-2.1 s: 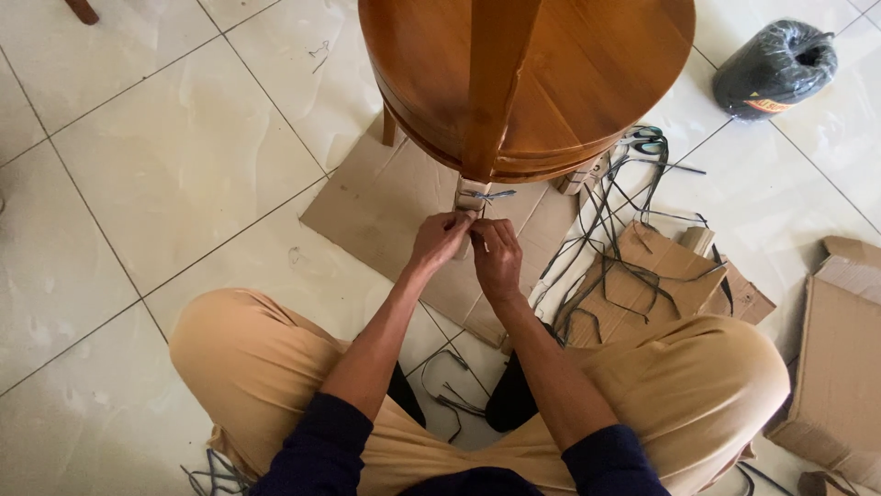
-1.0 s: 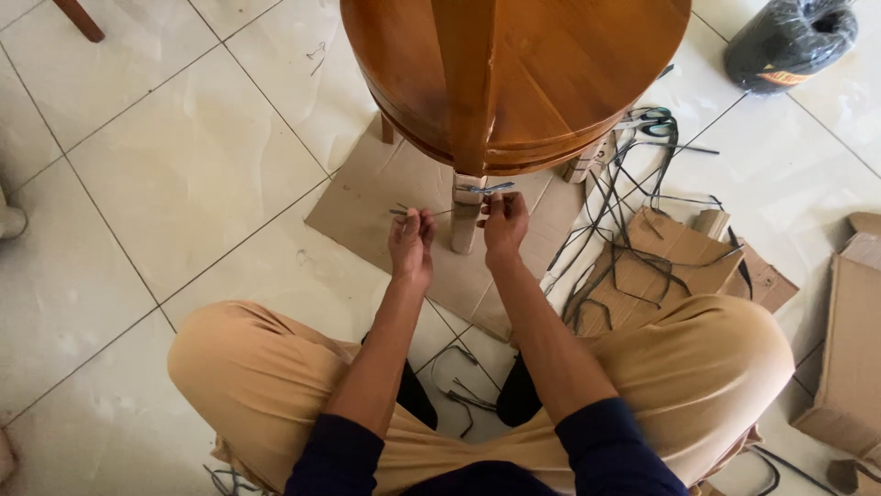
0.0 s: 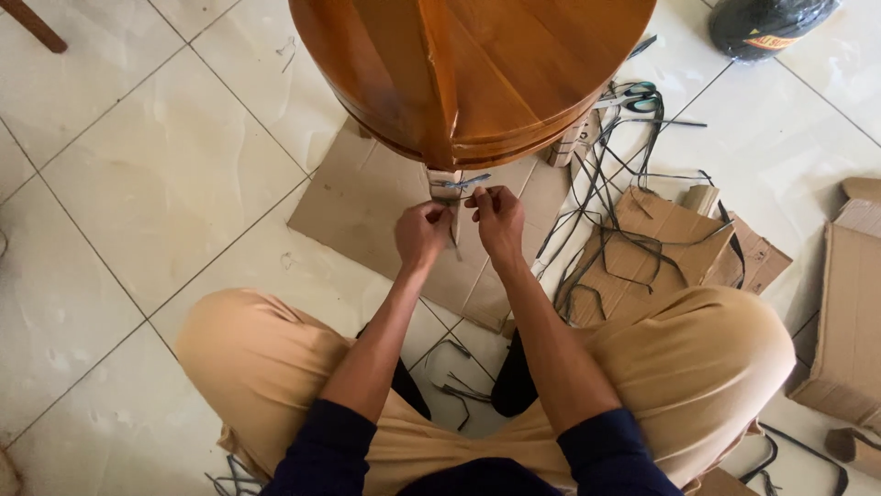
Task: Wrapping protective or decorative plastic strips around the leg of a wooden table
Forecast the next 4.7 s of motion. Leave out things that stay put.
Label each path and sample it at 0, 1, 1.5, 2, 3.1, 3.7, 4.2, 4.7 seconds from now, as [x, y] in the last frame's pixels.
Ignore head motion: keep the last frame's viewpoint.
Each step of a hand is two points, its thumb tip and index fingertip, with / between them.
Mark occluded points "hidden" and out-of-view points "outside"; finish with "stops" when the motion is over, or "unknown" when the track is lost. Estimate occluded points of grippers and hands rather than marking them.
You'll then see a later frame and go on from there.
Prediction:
left hand: [450, 213]/[451, 214] [457, 206]/[452, 205] [449, 204]/[449, 212] [463, 219]/[461, 223] [427, 216]/[426, 219] [444, 204]/[439, 205] [448, 207]/[447, 210] [458, 200]/[454, 204]
right hand: [481, 190]/[477, 199] [454, 205]/[459, 195] [458, 214]/[457, 213] [471, 198]/[469, 203] [481, 186]/[476, 191] [486, 182]/[483, 175] [470, 190]/[468, 196] [474, 201]/[468, 207]

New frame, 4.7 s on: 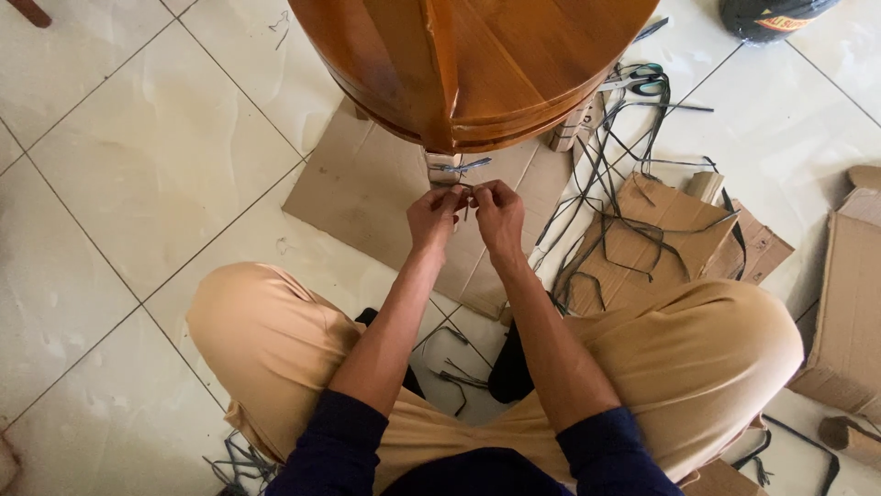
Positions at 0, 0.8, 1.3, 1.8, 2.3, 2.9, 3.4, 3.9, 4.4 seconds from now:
left hand: [462, 188]/[458, 193] [465, 194]/[458, 195] [464, 196]/[456, 195] [458, 198]/[455, 197] [454, 197]/[457, 194] [447, 202]/[448, 191] [456, 199]/[451, 192] stops
right hand: [479, 190]/[472, 196] [467, 195]/[459, 197] [473, 193]/[468, 192] [466, 188]/[465, 187] stops

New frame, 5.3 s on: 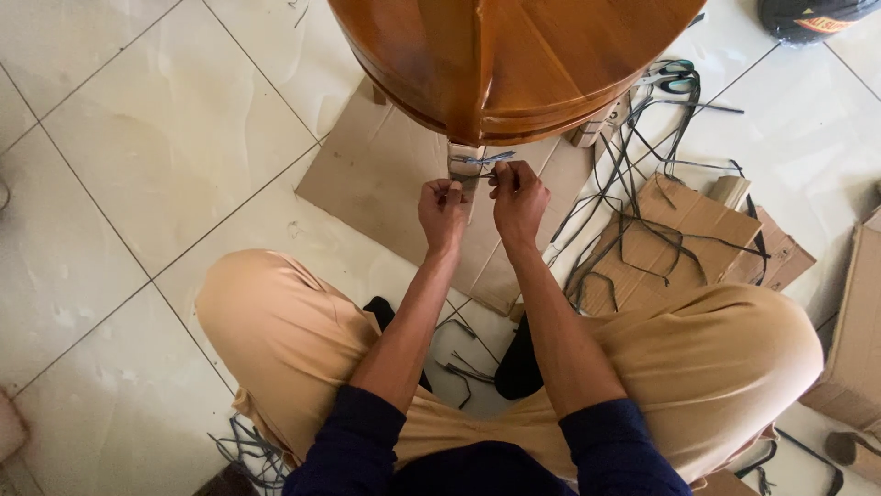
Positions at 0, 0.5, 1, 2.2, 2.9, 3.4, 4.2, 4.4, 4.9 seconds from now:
dark plastic strip: hidden hidden hidden hidden [120, 446] [11, 458] [493, 277] [491, 240] [492, 203]
left hand: [457, 185]/[453, 187] [445, 189]/[440, 187] [340, 353]/[351, 318] [226, 413]/[214, 417] [69, 434]/[62, 432] outside [366, 202]/[373, 199] [408, 155]/[413, 148] [439, 146]/[436, 150]
right hand: [502, 166]/[493, 174] [545, 169]/[531, 175] [454, 275]/[456, 269] [419, 257]/[417, 258] [404, 260]/[401, 260] [268, 349]/[259, 317] [519, 239]/[510, 239] [510, 176]/[501, 174] [480, 146]/[487, 151]

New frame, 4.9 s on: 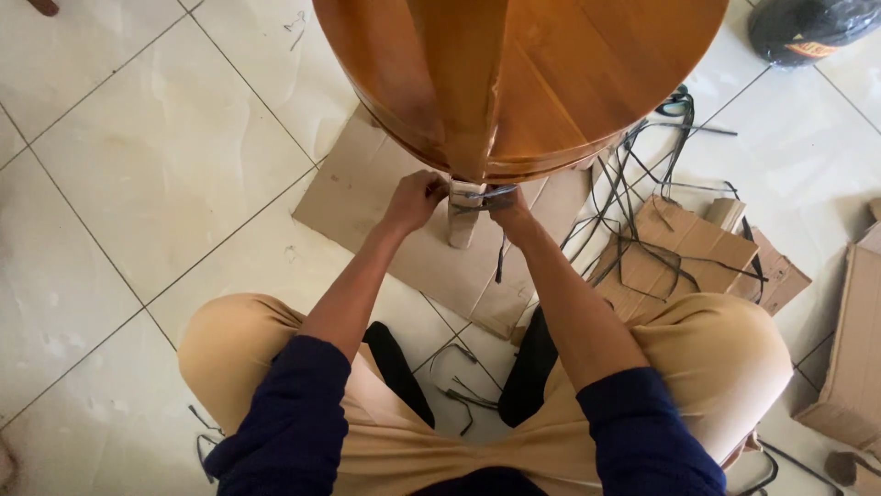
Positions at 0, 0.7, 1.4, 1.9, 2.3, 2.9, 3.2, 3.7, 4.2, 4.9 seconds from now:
dark plastic strip: [501, 245] [451, 214] [454, 224] [450, 200] [450, 195] [446, 206] [465, 230] [455, 239] [451, 252] [469, 233]
left hand: [447, 188]/[444, 190] [440, 232]/[441, 236] [453, 252]/[453, 255] [433, 216]/[440, 207] [444, 200]/[454, 197] [428, 218]/[429, 219] [428, 234]/[428, 233] [455, 269]/[457, 260] [467, 269]/[466, 266] [465, 243]/[458, 246]
right hand: [489, 187]/[496, 193] [493, 236]/[483, 224] [483, 237]/[491, 225] [498, 200]/[497, 191] [489, 201]/[488, 194] [495, 230]/[482, 221] [483, 247]/[474, 235] [468, 248]/[463, 242] [465, 259]/[453, 252] [473, 251]/[463, 247]

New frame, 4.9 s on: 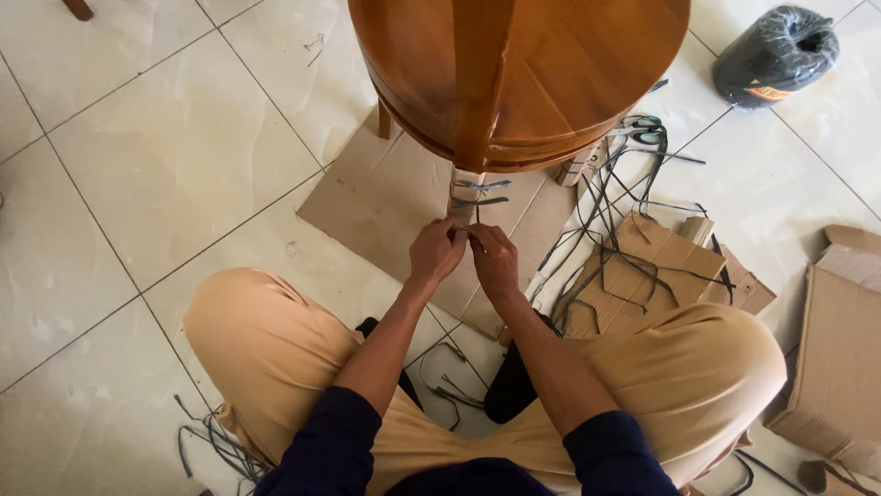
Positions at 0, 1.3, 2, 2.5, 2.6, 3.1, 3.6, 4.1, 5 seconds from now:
left hand: [464, 232]/[457, 236] [424, 218]/[434, 217] [465, 211]/[456, 216] [463, 210]/[456, 212] [463, 208]/[459, 211] [460, 211]/[459, 212] [467, 216]/[460, 213] stops
right hand: [472, 233]/[463, 228] [507, 195]/[498, 199] [490, 181]/[485, 186] [476, 201]/[478, 200] [476, 205]/[478, 205] [469, 220]/[465, 225] [483, 220]/[486, 206] [472, 215]/[472, 213] [479, 229]/[469, 227]

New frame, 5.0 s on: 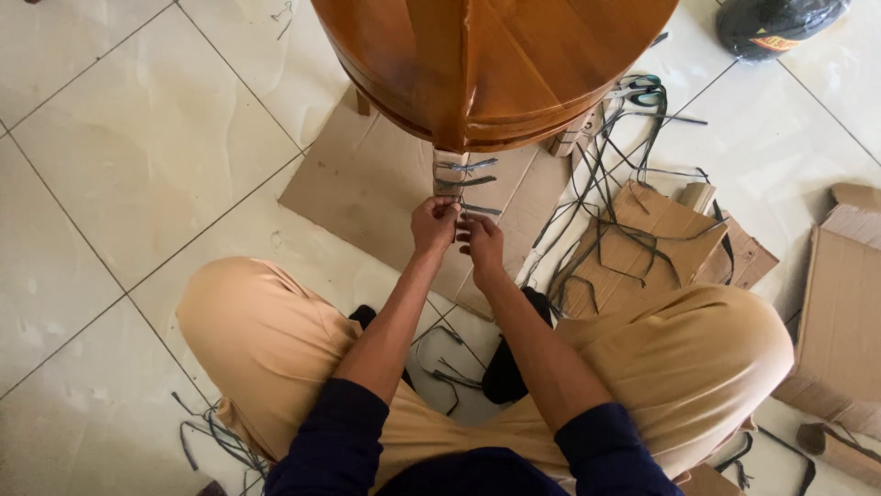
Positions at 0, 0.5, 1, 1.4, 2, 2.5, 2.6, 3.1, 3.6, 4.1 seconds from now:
right hand: [474, 219]/[463, 217] [463, 211]/[460, 221] [463, 212]/[455, 222] [462, 217]/[458, 222] [464, 214]/[463, 213] [469, 203]/[466, 206] [468, 201]/[466, 204] [465, 201]/[465, 204] [463, 213]/[455, 203] [463, 198]/[461, 213]

